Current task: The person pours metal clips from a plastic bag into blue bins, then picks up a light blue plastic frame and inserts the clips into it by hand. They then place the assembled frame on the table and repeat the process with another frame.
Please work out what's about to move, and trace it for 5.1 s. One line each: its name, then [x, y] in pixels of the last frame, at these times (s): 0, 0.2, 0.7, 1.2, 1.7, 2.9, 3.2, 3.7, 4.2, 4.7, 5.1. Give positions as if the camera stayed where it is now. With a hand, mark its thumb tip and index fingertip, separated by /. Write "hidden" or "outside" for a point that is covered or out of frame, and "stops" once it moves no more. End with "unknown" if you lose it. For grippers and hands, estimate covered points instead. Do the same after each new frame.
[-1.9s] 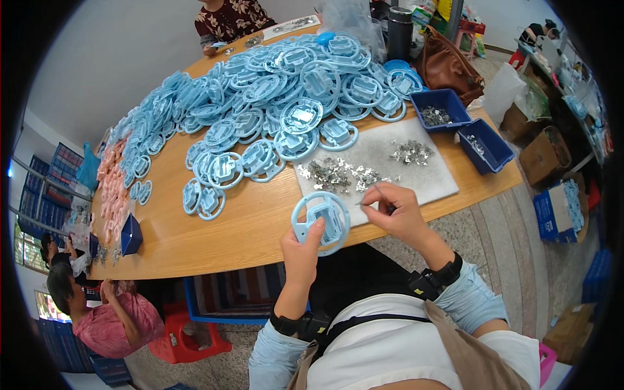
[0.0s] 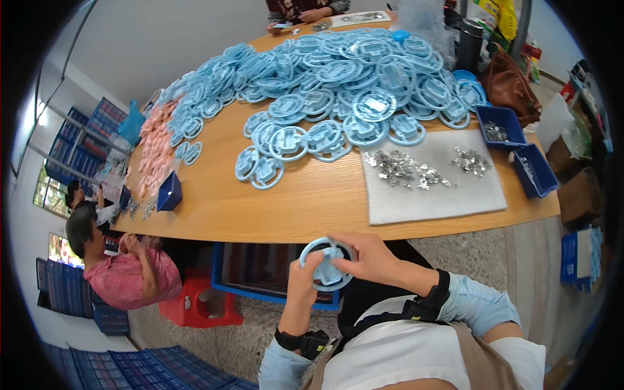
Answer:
light blue round plastic frame: [327, 264] [286, 277] hidden hidden hidden hidden hidden hidden hidden hidden hidden
light blue round plastic frame: [248, 163] [248, 163] [242, 166] [247, 172] [197, 176] [364, 227] [375, 229] [375, 233] [375, 232] [377, 234] [382, 253]
thin metal pick tool: hidden [351, 246] [378, 243] [378, 244] [378, 244] [376, 201] [375, 189] [375, 195] [385, 203] [393, 200] [403, 184]
left hand: [320, 252]/[325, 248] [281, 269]/[279, 264] [246, 166]/[235, 172] [252, 165]/[231, 170] [195, 176]/[193, 171] [351, 219]/[354, 214] [362, 218]/[367, 215] [363, 217]/[371, 214] [365, 216]/[372, 216] [371, 230]/[372, 223] [378, 259]/[383, 248]
right hand: [341, 260]/[337, 238] [349, 253]/[346, 238] [383, 235]/[382, 228] [386, 237]/[383, 228] [385, 233]/[384, 227] [397, 193]/[397, 189] [377, 211]/[378, 209] [375, 218]/[372, 217] [385, 218]/[380, 212] [382, 226]/[382, 213] [382, 252]/[374, 229]

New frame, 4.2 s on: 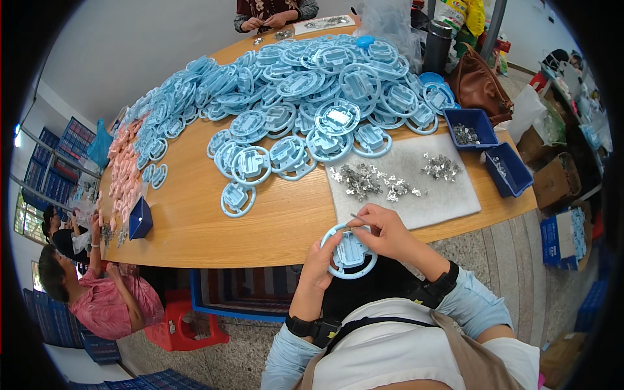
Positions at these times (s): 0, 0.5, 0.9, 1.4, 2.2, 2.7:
light blue round plastic frame: [349, 251] [353, 251] [361, 272] [351, 242] stops
thin metal pick tool: [358, 218] [365, 214] [375, 196] [384, 176] [356, 205] hidden
left hand: [338, 232]/[345, 230] [345, 246]/[345, 237] [355, 275]/[359, 262] [341, 238]/[343, 231] [353, 240]/[343, 222] [341, 232]/[341, 224]
right hand: [358, 234]/[353, 228] [356, 241]/[355, 228] [358, 268]/[348, 245] [390, 185]/[390, 183] [366, 222]/[363, 218] [361, 229]/[357, 222]

